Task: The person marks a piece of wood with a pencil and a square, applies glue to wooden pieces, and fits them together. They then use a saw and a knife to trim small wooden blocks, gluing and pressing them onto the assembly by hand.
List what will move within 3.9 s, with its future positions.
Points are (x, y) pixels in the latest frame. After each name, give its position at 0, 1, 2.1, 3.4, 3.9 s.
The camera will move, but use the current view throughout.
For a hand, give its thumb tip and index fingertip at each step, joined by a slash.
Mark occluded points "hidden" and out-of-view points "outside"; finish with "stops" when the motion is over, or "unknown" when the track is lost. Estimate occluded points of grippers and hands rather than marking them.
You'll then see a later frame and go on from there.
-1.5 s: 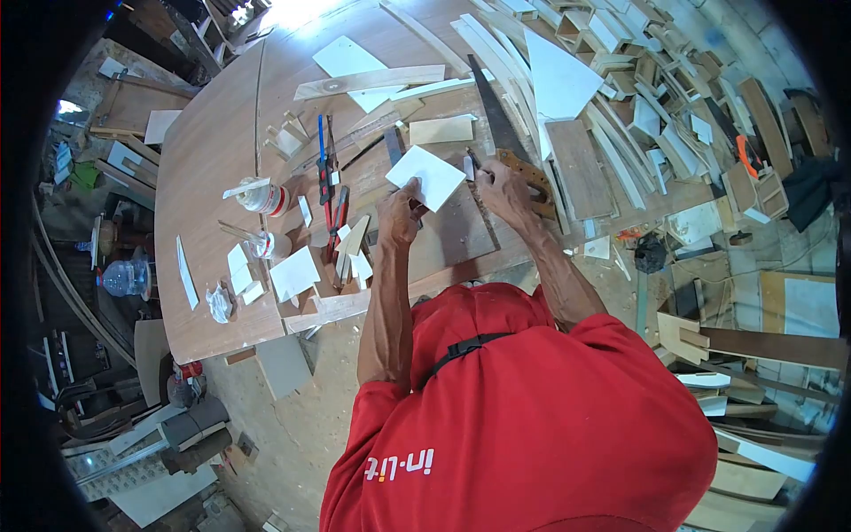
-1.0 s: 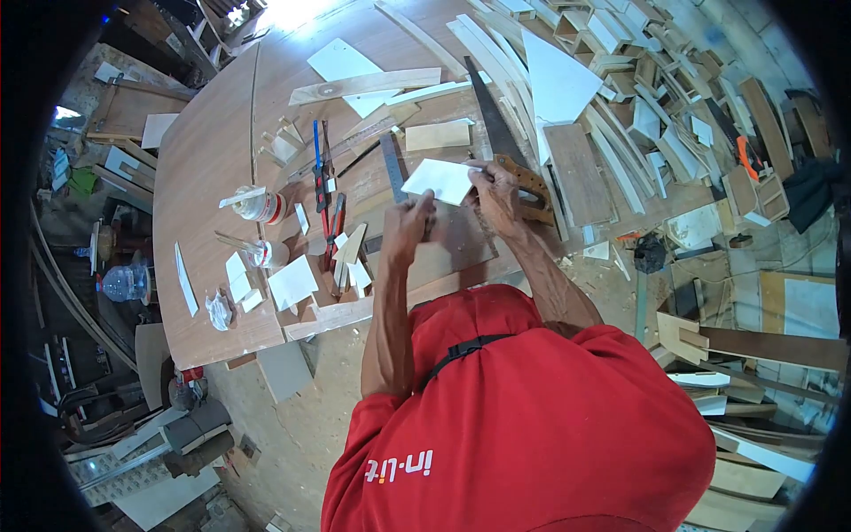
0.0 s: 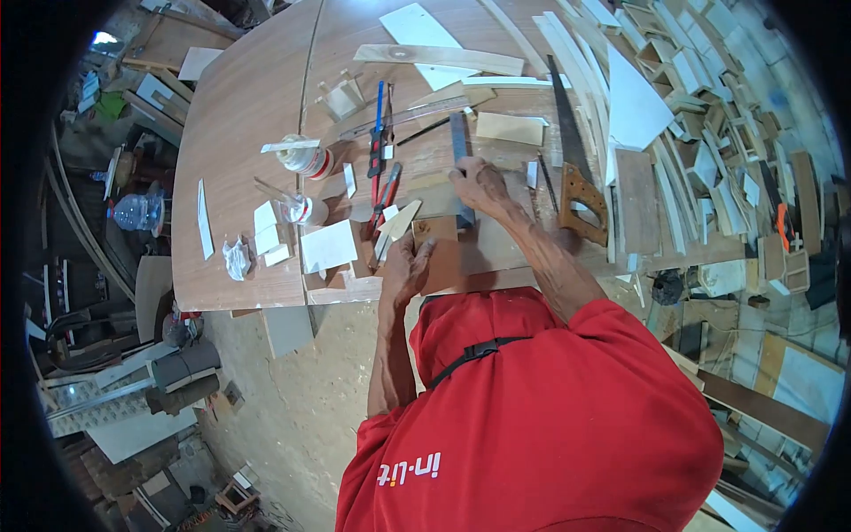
white-faced rectangular plywood panel: (436, 250) (420, 267) (510, 264) stops
red utility knife: (386, 197) (386, 210) (543, 253) (521, 269) (523, 271)
left hand: (433, 239)/(431, 240) (416, 260)/(413, 264) (493, 254)/(494, 249) (499, 255)/(493, 251) (501, 251)/(493, 244)
right hand: (450, 171)/(459, 177) (382, 178)/(409, 154) (541, 257)/(537, 258) (521, 286)/(525, 282) (524, 286)/(526, 285)

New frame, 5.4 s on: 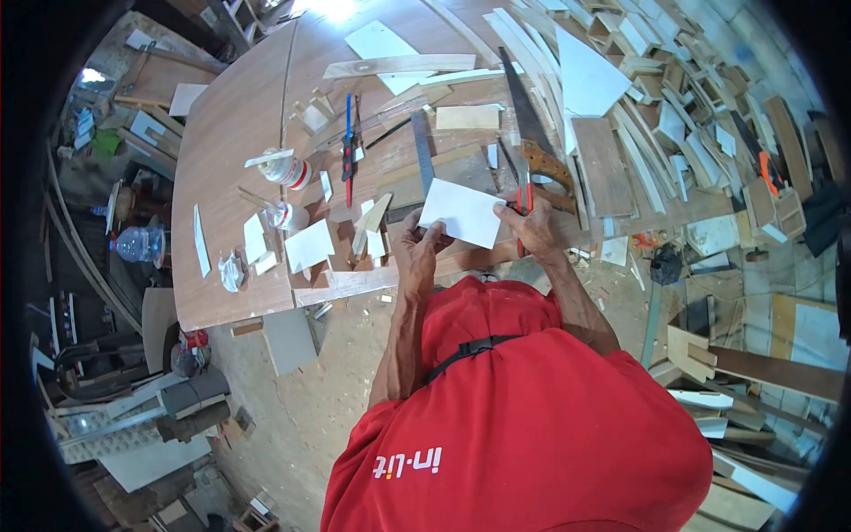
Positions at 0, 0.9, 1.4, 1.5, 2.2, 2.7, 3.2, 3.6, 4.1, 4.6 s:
white-faced rectangular plywood panel: (463, 213) (406, 164) (395, 161) stops
red utility knife: (524, 202) (443, 174) (453, 174) (465, 173) (472, 176) (459, 206) (455, 212) (457, 211) (480, 178) (467, 158)
left hand: (439, 222)/(436, 212) (388, 223)/(366, 212) (405, 240)/(387, 218) (406, 240)/(389, 219) (425, 221)/(421, 209) (426, 173)/(440, 175) (424, 173)/(437, 186) (415, 164)/(436, 180) (437, 188)/(440, 179) (372, 278)/(377, 275)
right hand: (497, 208)/(499, 201) (419, 172)/(424, 178) (430, 175)/(443, 187) (446, 170)/(447, 181) (456, 173)/(453, 172) (447, 204)/(442, 202) (443, 212)/(450, 221) (443, 211)/(436, 219) (459, 168)/(451, 161) (472, 173)/(478, 153)

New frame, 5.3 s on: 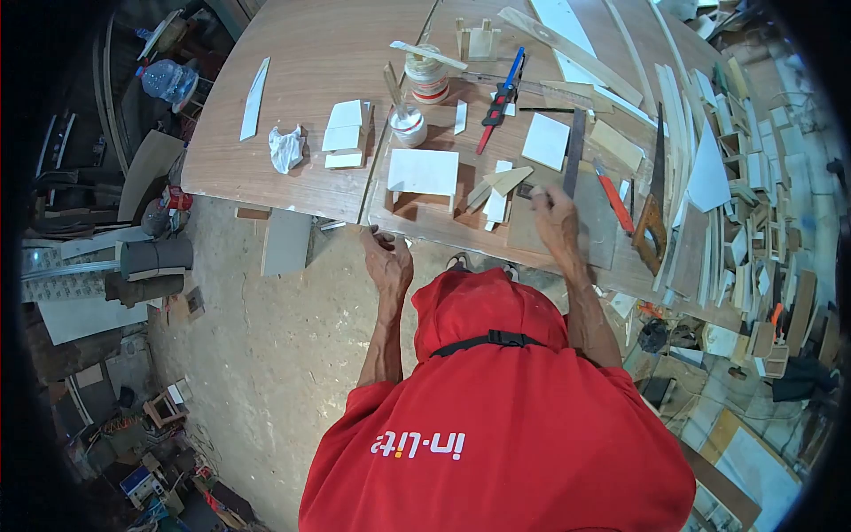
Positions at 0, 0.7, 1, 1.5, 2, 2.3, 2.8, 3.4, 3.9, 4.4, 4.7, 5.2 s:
left hand: (396, 237)/(377, 227) (379, 167)/(384, 170) (384, 163)/(389, 167) (394, 166)/(391, 166) (386, 179)/(380, 160) (385, 185)/(381, 158) (385, 187)/(384, 156) (382, 189)/(379, 154) (384, 189)/(390, 173) (384, 173)/(388, 174) stops
right hand: (541, 191)/(542, 192) (465, 169)/(477, 168) (459, 168)/(474, 166) (455, 171)/(463, 171) (455, 180)/(461, 170) (460, 181)/(466, 157) (462, 189)/(468, 156) (462, 190)/(468, 154) (461, 181)/(466, 168) (450, 166)/(455, 177) stops

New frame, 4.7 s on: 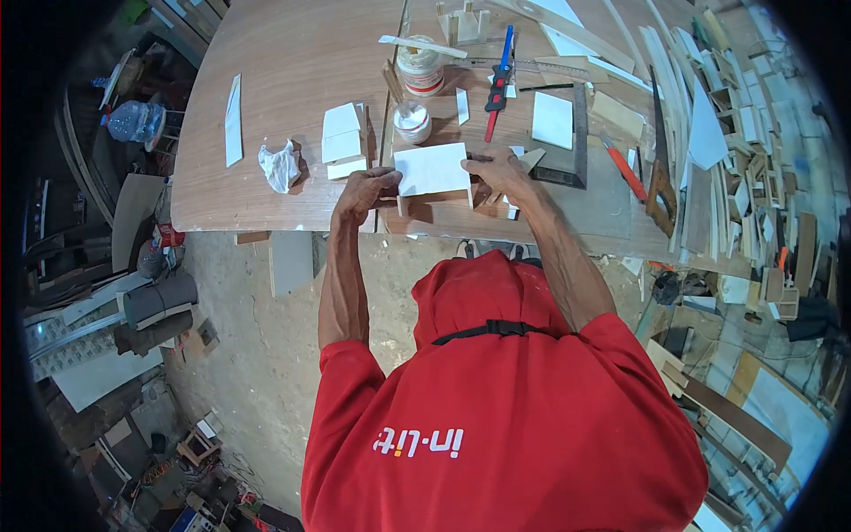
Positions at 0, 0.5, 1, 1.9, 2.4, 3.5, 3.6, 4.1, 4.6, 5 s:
left hand: (399, 172)/(396, 171) (399, 173)/(397, 173) (398, 172)/(398, 175) (394, 170)/(399, 176) (399, 168)/(398, 171) (357, 175)/(351, 169) (340, 179)/(331, 172) (476, 237)/(474, 219) (564, 225)/(567, 225) (637, 200)/(641, 191)
right hand: (465, 164)/(471, 172) (465, 166)/(472, 175) (464, 166)/(471, 178) (476, 161)/(477, 176) (474, 169)/(474, 182) (519, 165)/(517, 171) (529, 165)/(526, 170) (561, 163)/(566, 162) (583, 191)/(576, 197) (645, 182)/(631, 183)

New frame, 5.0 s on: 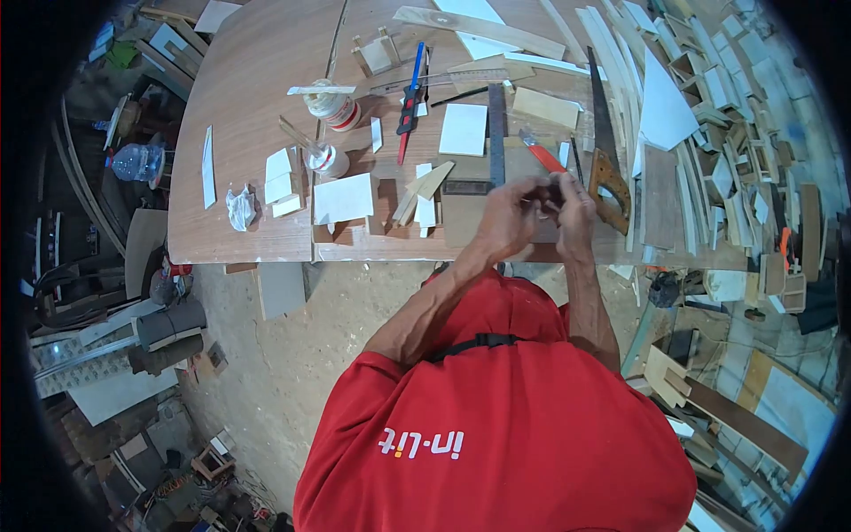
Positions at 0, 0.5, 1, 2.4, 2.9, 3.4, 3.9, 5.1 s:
left hand: (542, 198)/(548, 186) (650, 199)/(626, 139) (644, 176)/(633, 164) (622, 173)/(618, 170) (514, 166)/(513, 164) (542, 215)/(533, 211) (501, 237)/(491, 227) (298, 172)/(261, 163)
right hand: (565, 175)/(549, 180) (639, 139)/(609, 122) (671, 122)/(644, 107) (625, 151)/(618, 158) (544, 190)/(541, 206) (542, 196)/(540, 207) (548, 187)/(549, 197) (546, 191)/(545, 198)

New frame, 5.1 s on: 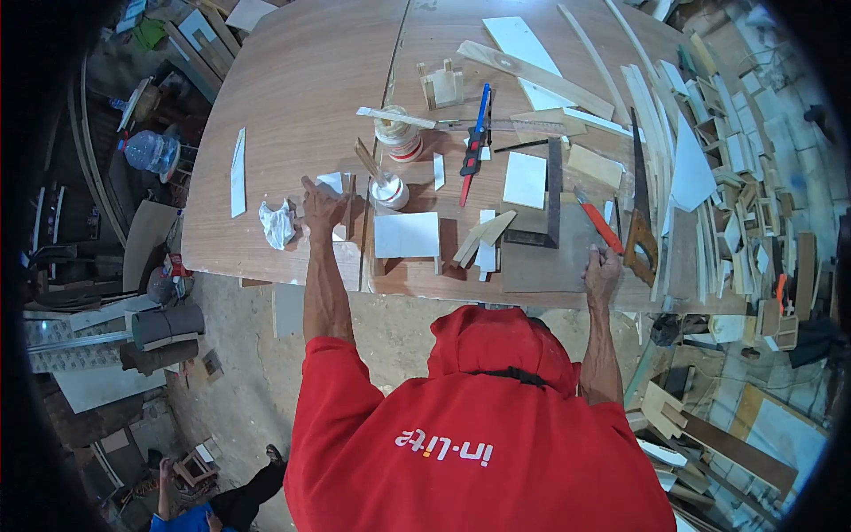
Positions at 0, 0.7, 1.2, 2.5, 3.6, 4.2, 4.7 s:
red utility knife: (601, 225) (601, 225) (601, 225) (604, 213) (619, 170) (619, 172) (626, 162)
left hand: (348, 196)/(308, 179) (317, 166)/(298, 155) (511, 163)/(507, 151) (467, 99)/(422, 85) (458, 99)/(446, 102) (460, 97)/(451, 100) (461, 100)/(456, 101)
right hand: (593, 246)/(591, 251) (592, 244)/(591, 253) (589, 249)/(587, 257) (607, 233)/(614, 222) (617, 187)/(627, 182) (617, 187)/(627, 179) (624, 171)/(639, 157)

